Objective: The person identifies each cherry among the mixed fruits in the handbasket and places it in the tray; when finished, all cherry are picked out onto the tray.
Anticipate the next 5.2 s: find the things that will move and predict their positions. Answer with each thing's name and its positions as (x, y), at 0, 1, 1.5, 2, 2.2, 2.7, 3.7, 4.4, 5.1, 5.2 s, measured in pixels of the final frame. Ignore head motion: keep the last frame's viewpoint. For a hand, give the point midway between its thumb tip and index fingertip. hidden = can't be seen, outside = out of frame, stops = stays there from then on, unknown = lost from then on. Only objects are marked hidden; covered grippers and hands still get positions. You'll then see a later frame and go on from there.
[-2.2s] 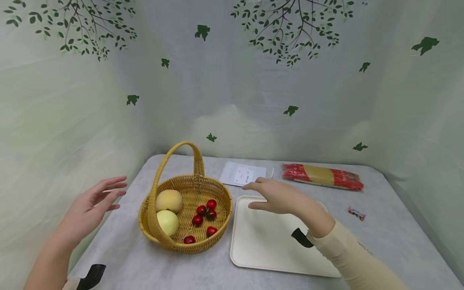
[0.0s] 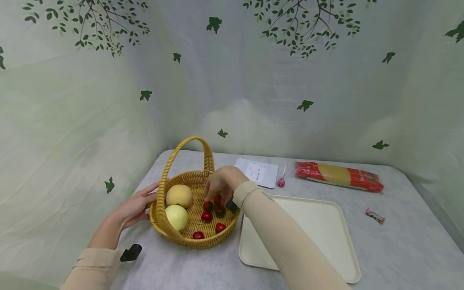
red cherry: (218, 200) (211, 191) (222, 184) (245, 182) (255, 184) (267, 197) (259, 208) stops
right hand: (199, 199) (205, 195) (215, 188) (235, 186) (245, 188) (258, 199) (251, 210) (244, 191) (200, 202) (202, 205)

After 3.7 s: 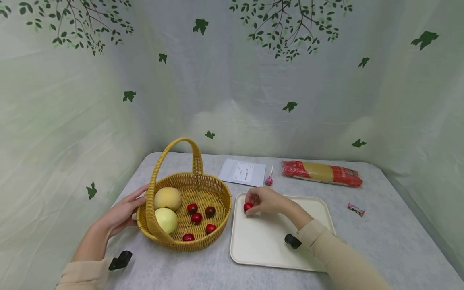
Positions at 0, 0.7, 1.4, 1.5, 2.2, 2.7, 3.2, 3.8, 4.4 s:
dark red cherry: (210, 212) (210, 212) (210, 212) (210, 212) hidden hidden (204, 199) (218, 191) (249, 189)
right hand: (241, 209) (233, 191) (190, 204) (192, 207) (197, 212) (195, 210) (198, 202) (211, 195) (240, 192)

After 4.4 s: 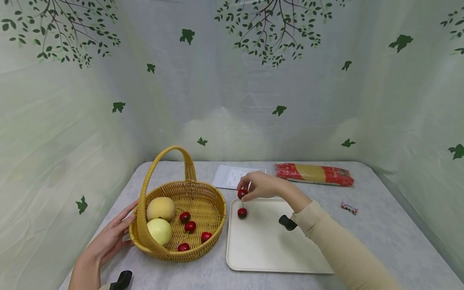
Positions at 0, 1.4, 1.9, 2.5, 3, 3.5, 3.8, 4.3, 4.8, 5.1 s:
dark red cherry: (242, 193) (256, 209) stops
right hand: (233, 197) (247, 212) (246, 213) (237, 194) (198, 193) (179, 200) (174, 207) (176, 216) (176, 221) (178, 221)

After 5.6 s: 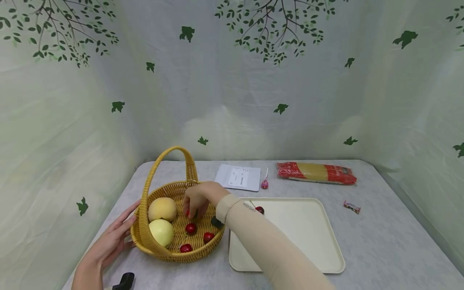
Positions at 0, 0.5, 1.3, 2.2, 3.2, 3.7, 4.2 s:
red cherry: (187, 212) (197, 204) (213, 199) (270, 201) (272, 208) stops
right hand: (181, 215) (189, 207) (203, 202) (259, 204) (262, 209) stops

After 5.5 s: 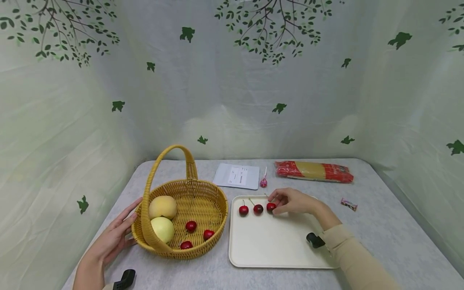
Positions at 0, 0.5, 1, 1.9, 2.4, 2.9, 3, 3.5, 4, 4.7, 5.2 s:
red cherry: (191, 226) (191, 226) (191, 226) (191, 226) (191, 226) (190, 226) (190, 226) (189, 226) (191, 215) (208, 195) (233, 188)
right hand: (264, 207) (249, 190) (205, 190) (179, 211) (180, 219) (181, 224) (181, 224) (180, 226) (184, 218) (198, 199) (224, 192)

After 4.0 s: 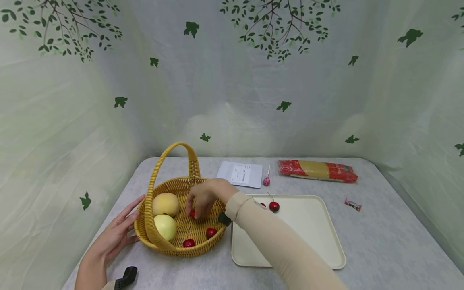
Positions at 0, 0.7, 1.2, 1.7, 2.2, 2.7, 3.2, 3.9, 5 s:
red cherry: (194, 213) (211, 193) (236, 187) (264, 186) (283, 192) (288, 203) stops
right hand: (186, 216) (201, 197) (228, 190) (254, 188) (274, 194) (279, 204) stops

